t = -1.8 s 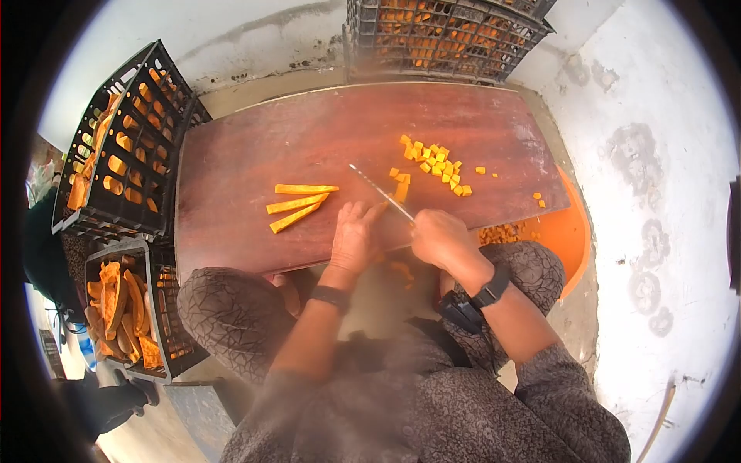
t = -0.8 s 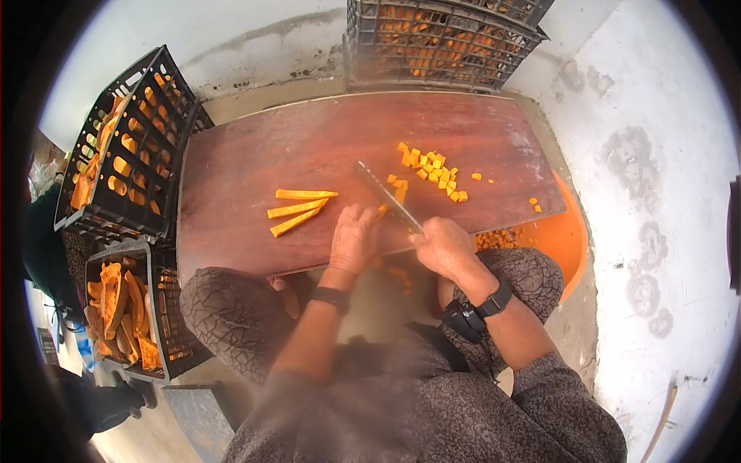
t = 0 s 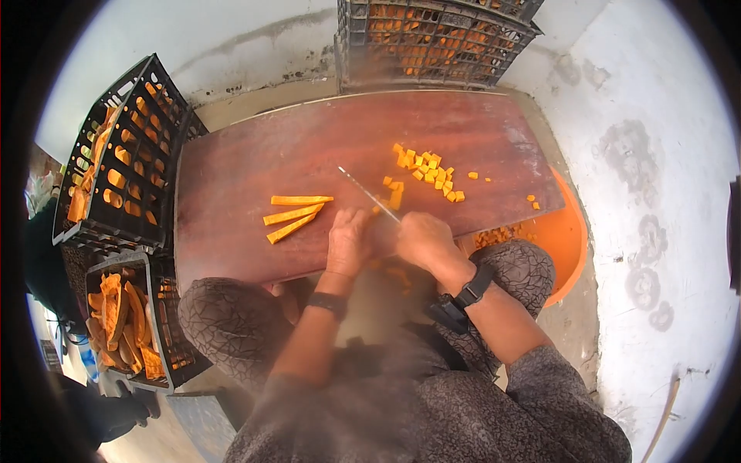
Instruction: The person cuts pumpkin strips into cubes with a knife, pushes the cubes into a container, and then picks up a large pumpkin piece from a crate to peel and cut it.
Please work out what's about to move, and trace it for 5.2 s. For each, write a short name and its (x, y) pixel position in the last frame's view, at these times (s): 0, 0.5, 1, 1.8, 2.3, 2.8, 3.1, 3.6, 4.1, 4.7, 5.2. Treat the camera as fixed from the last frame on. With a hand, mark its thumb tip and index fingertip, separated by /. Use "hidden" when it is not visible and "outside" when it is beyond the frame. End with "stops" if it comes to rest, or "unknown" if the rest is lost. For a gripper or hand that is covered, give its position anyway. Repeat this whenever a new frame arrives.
steel cleaver knife: (369, 194) (391, 184) (374, 208) (379, 183) (377, 195) (376, 210) (364, 200) (395, 180) (382, 197) (383, 208) (357, 187)
right hand: (405, 238)/(406, 235) (409, 228)/(416, 232) (409, 248)/(414, 252) (404, 230)/(406, 236) (403, 239)/(416, 243) (412, 257)/(414, 256) (401, 241)/(402, 239) (406, 221)/(410, 235) (404, 237)/(417, 249) (409, 252)/(423, 261) (391, 233)/(393, 238)

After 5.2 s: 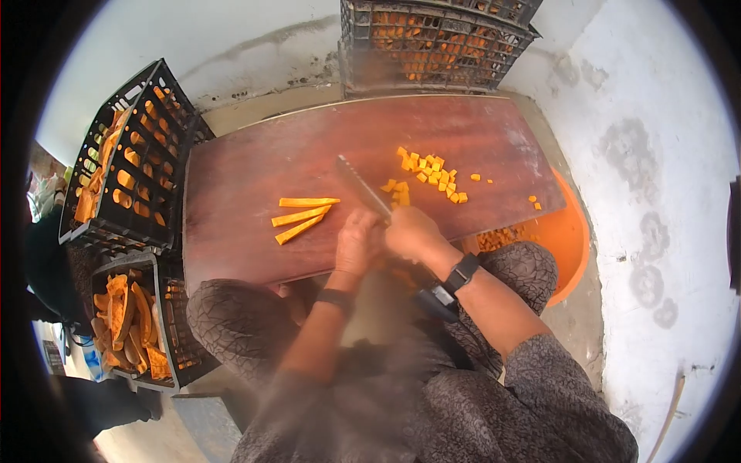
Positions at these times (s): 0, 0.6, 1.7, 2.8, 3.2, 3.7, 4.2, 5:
steel cleaver knife: (364, 189) (389, 203) (400, 199) (380, 190) (393, 201) (394, 209) (396, 208) (379, 192)
pumpkin strip: (299, 229) (299, 228) (378, 222) (378, 223) (381, 217) stops
left hand: (377, 227)/(378, 223) (323, 222)/(322, 209) (370, 235)/(371, 224) (369, 232)/(371, 225) (372, 231)/(373, 224) (375, 229)/(375, 224) (374, 227)/(375, 220) (373, 232)/(379, 216)
right hand: (396, 233)/(398, 238) (409, 246)/(422, 262) (418, 243)/(428, 251) (403, 227)/(413, 229) (415, 242)/(426, 247) (416, 252)/(431, 255) (422, 249)/(435, 260) (414, 239)/(412, 239)

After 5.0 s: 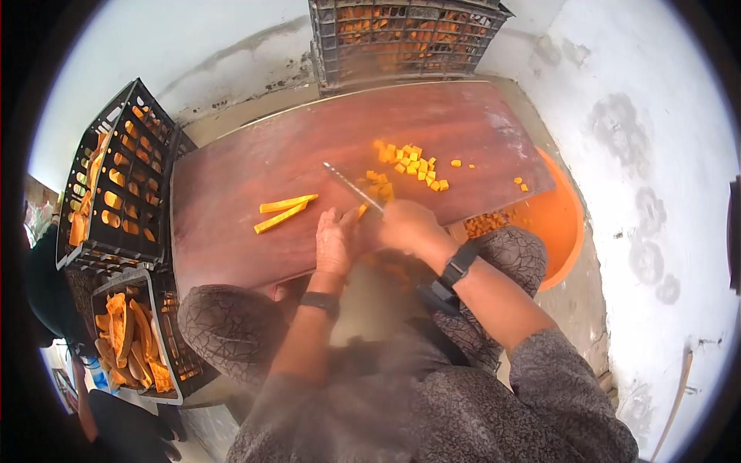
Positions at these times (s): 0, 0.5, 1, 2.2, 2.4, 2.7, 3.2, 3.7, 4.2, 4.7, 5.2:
steel cleaver knife: (353, 188) (370, 184) (370, 199) (376, 198) (376, 204) (377, 206) (345, 197) (370, 189) (372, 204) (364, 212) (364, 192)
right hand: (392, 231)/(392, 232) (387, 229)/(396, 237) (395, 240)/(409, 242) (401, 242)/(414, 249) (402, 247)/(415, 250) (404, 247)/(418, 248) (385, 232)/(387, 230) (396, 232)/(407, 235) (403, 246)/(415, 247) (400, 251)/(409, 254) (395, 234)/(400, 243)

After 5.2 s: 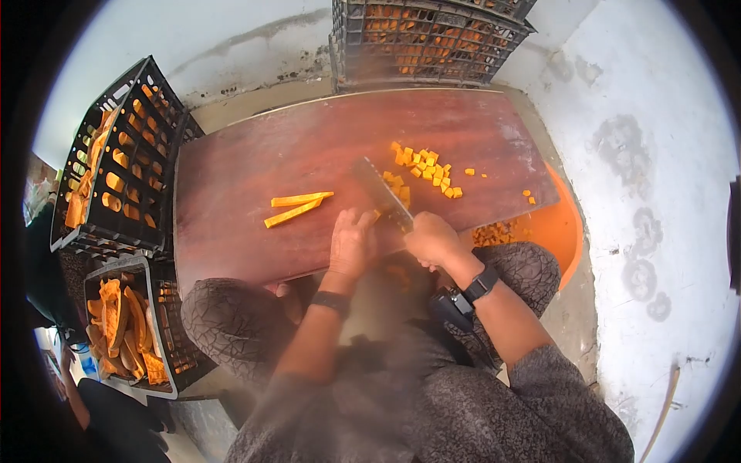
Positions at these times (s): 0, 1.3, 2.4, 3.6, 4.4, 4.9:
steel cleaver knife: (383, 194) (371, 206) (386, 210) (381, 204) (376, 210) (373, 192)
right hand: (412, 239)/(416, 247) (412, 245)/(411, 243) (414, 253)/(426, 253) (408, 246)/(421, 247) (416, 258)/(416, 261) (398, 239)/(401, 246)

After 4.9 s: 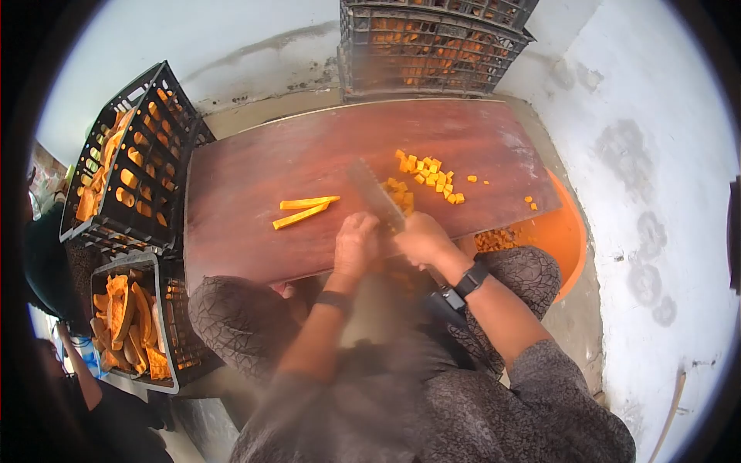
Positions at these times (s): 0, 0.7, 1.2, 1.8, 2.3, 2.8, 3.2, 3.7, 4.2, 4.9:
steel cleaver knife: (377, 196) (391, 203) (394, 203) (399, 197) (389, 202) (394, 208) (388, 206) (396, 188) (393, 208) (375, 203)
pumpkin strip: (301, 216) (301, 213) (316, 218) (372, 216) (382, 218) (381, 216) (381, 216) (382, 216) (383, 214) hidden
left hand: (373, 228)/(374, 224) (315, 224)/(313, 211) (319, 225)/(318, 211) (370, 234)/(375, 217) (374, 234)/(385, 214) (377, 240)/(381, 217) (375, 240)/(380, 217) (376, 232)/(383, 218) stops
right hand: (401, 240)/(403, 248) (410, 241)/(420, 254) (413, 243)/(422, 256) (416, 238)/(426, 245) (412, 243)/(427, 244) (413, 248)/(426, 250) (415, 242)/(425, 243) (415, 237)/(417, 245) (419, 247)/(428, 249) (411, 242)/(412, 239)

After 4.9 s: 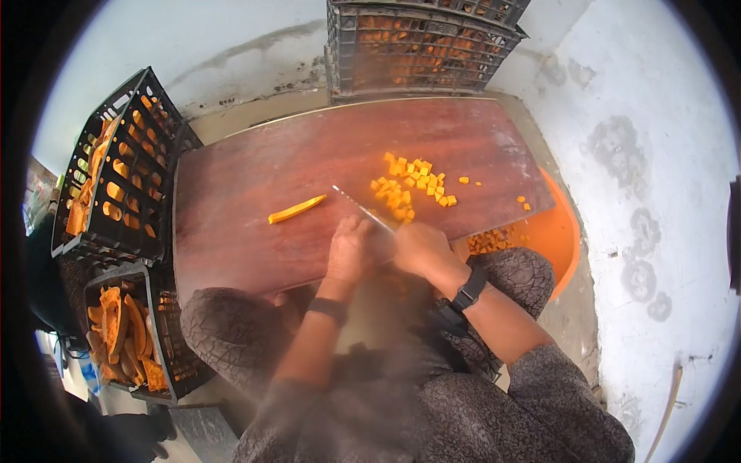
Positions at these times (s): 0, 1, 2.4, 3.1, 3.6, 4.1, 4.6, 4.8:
steel cleaver knife: (365, 210) (376, 222) (374, 216) (382, 207) (375, 220) (361, 205) (377, 216) (378, 221)
right hand: (402, 249)/(403, 245) (409, 260)/(418, 260) (410, 257)/(415, 258) (406, 250)/(415, 260) (406, 259)/(418, 260) (399, 248)/(399, 248) (405, 254)/(417, 255) (406, 261)/(417, 260)

